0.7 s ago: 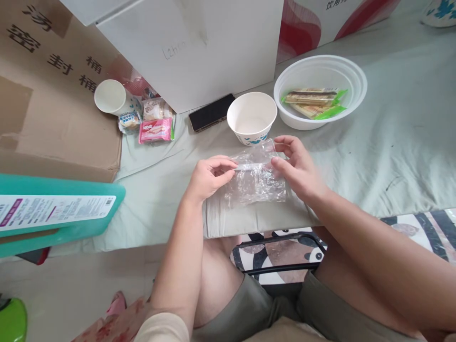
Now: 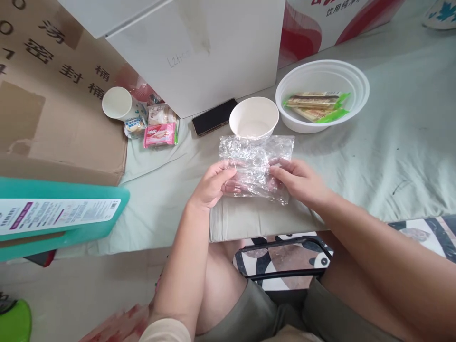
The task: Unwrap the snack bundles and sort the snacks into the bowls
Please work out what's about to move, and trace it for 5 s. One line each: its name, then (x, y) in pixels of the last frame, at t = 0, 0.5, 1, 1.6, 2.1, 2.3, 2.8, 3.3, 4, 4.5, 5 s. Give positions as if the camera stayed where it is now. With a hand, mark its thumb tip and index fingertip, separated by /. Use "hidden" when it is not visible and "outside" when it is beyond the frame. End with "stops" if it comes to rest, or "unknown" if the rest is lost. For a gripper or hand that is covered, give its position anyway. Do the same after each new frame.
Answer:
clear plastic wrap: (255, 168) (254, 179) (248, 168) (257, 172) (276, 140) (254, 115) hidden hidden (256, 126) stops
pink and green snack bundle: (160, 135) (160, 135) (160, 135) (160, 135) (160, 135) (160, 135) (160, 135) (163, 151) (246, 164) (212, 151) (202, 155)
left hand: (239, 170)/(241, 168) (220, 162)/(222, 169) (204, 161)/(204, 157) (256, 172)/(255, 161) (221, 158)/(224, 158) (210, 159)/(214, 165) (150, 167)/(151, 173) (141, 163)/(152, 178) (174, 154)/(187, 153) (201, 144)/(193, 140) (190, 146)/(179, 149)
right hand: (264, 170)/(267, 176) (279, 166)/(270, 173) (260, 180)/(267, 180) (263, 176)/(268, 170) (276, 151)/(283, 148) (264, 122)/(256, 117) (233, 114)/(238, 116) (163, 161)/(158, 142) (254, 164)/(249, 167) (270, 163)/(272, 173) (269, 173)/(267, 171)

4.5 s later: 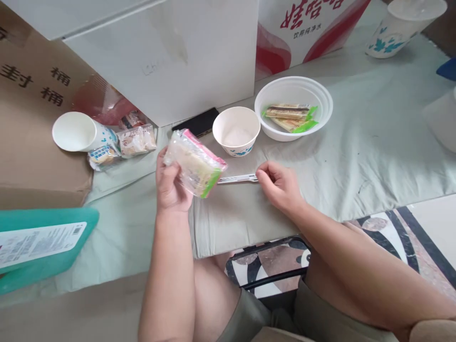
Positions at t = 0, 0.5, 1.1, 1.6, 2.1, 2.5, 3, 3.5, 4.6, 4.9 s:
white utility knife: (239, 179) (244, 177) (239, 179) (251, 172) (243, 183) (241, 183) (241, 185) (235, 191) (291, 156) (291, 156)
pink and green snack bundle: (195, 163) (184, 168) (214, 169) (221, 169) (233, 172) (233, 172) (235, 173) (222, 173) (245, 185) (249, 193)
left hand: (182, 158)/(174, 153) (171, 159)/(158, 162) (206, 168)/(197, 167) (218, 165)/(208, 162) (229, 166)/(225, 169) (230, 168)/(226, 167) (231, 166)/(227, 161) (203, 161)/(203, 159) (230, 184)/(230, 175) (235, 184)/(237, 185)
right hand: (254, 173)/(257, 182) (254, 182)/(252, 180) (243, 189)/(247, 187) (251, 183)/(250, 189) (239, 193)/(243, 200) (238, 186)/(242, 199) (238, 188)/(243, 206) (235, 195)/(245, 214) (261, 184)/(251, 166) (268, 183)/(261, 185)

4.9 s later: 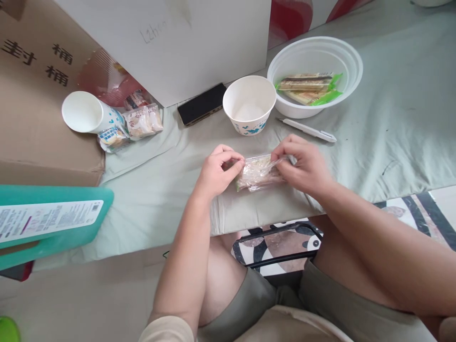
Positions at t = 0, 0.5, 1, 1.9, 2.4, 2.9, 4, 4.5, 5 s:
pink and green snack bundle: (258, 171) (247, 159) (247, 160) (247, 165) (265, 169) (349, 94) (311, 72) stops
clear plastic wrap: (258, 167) (249, 157) (250, 161) (249, 183) (239, 176) (255, 168) (245, 173) (247, 176) (252, 174)
left hand: (244, 163)/(245, 164) (209, 146)/(207, 143) (225, 164)/(224, 161) (218, 163)/(215, 169) (211, 159)/(208, 165) (204, 152)/(201, 155) (218, 154)/(212, 148) (221, 169)/(218, 163) (215, 162)/(210, 161)
right hand: (279, 161)/(272, 163) (294, 148)/(299, 124) (284, 168)/(279, 177) (270, 171)/(275, 169) (262, 176)/(257, 153) (348, 82)/(330, 102) (276, 149)/(274, 133) (274, 149)/(273, 148) (303, 119)/(300, 131)

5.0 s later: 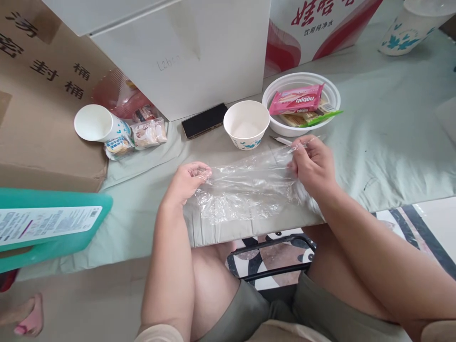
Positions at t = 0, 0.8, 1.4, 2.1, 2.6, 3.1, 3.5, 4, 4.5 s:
clear plastic wrap: (248, 185) (235, 172) (244, 173) (243, 172) (246, 177) (243, 178) (240, 181) (239, 187) (248, 212)
left hand: (214, 173)/(209, 172) (194, 150)/(192, 160) (201, 161)/(199, 159) (195, 164)/(180, 174) (202, 166)/(191, 168) (179, 155)/(183, 153) (199, 168)/(185, 149) (210, 177)/(203, 159) (220, 177)/(212, 170)
right hand: (292, 140)/(290, 149) (272, 163)/(264, 163) (288, 150)/(283, 146) (279, 157)/(285, 152) (285, 153)/(290, 149) (301, 142)/(288, 155) (285, 166)/(278, 149) (251, 178)/(240, 159) (252, 202)/(249, 186)

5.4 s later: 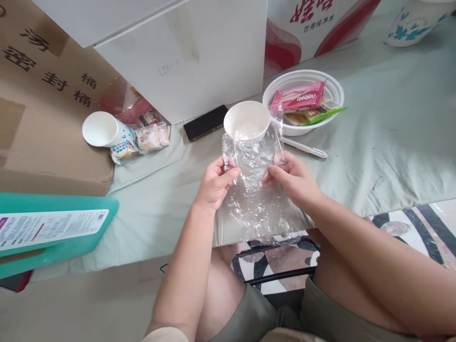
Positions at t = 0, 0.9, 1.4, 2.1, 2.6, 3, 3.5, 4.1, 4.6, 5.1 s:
clear plastic wrap: (255, 179) (261, 189) (252, 168) (252, 184) (262, 171) (258, 176) (264, 116) hidden hidden hidden
left hand: (245, 170)/(232, 167) (231, 181)/(237, 179) (239, 171)/(235, 155) (224, 164)/(229, 186) (263, 178)/(259, 167) (255, 173)/(254, 176) (231, 169)/(230, 172) (213, 168)/(215, 171) (212, 166)/(213, 169) (206, 167)/(205, 170)
right hand: (261, 167)/(272, 169) (281, 162)/(275, 167) (268, 166)/(274, 164) (277, 161)/(272, 177) (263, 173)/(270, 174) (257, 177)/(262, 163) (266, 129)/(270, 128) (226, 120)/(226, 118) (218, 132)/(204, 123) (221, 136)/(213, 122)

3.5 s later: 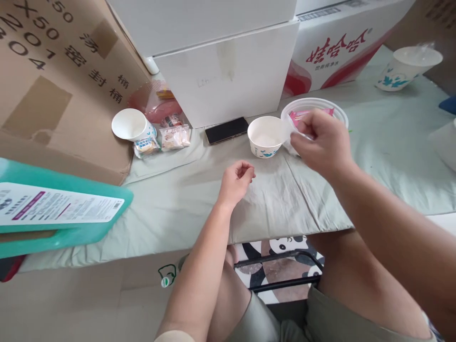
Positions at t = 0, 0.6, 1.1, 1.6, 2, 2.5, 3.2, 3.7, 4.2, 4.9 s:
white utility knife: (311, 160) (311, 160) (311, 160) (311, 160) (311, 160) (311, 160) (311, 160) (311, 160) (311, 160) (290, 167)
small beige and brown snack bundle: (175, 138) (175, 138) (175, 138) (175, 138) (175, 138) (181, 158) (257, 181) (284, 169) (278, 168) (259, 170)
left hand: (254, 170)/(253, 172) (239, 167)/(240, 170) (237, 166)/(238, 169) (232, 166)/(232, 168) (192, 159)/(191, 164) (169, 160)/(170, 167) (256, 168)/(251, 171) (271, 171)/(270, 164) (282, 184)/(273, 159) (261, 170)/(249, 159)
right hand: (291, 139)/(296, 138) (250, 129)/(253, 127) (236, 140)/(224, 131) (238, 143)/(232, 131) (181, 153)/(168, 139) (179, 156)/(172, 151) (261, 193)/(258, 168) (290, 178)/(294, 153) (296, 177)/(293, 161) (299, 170)/(294, 164)

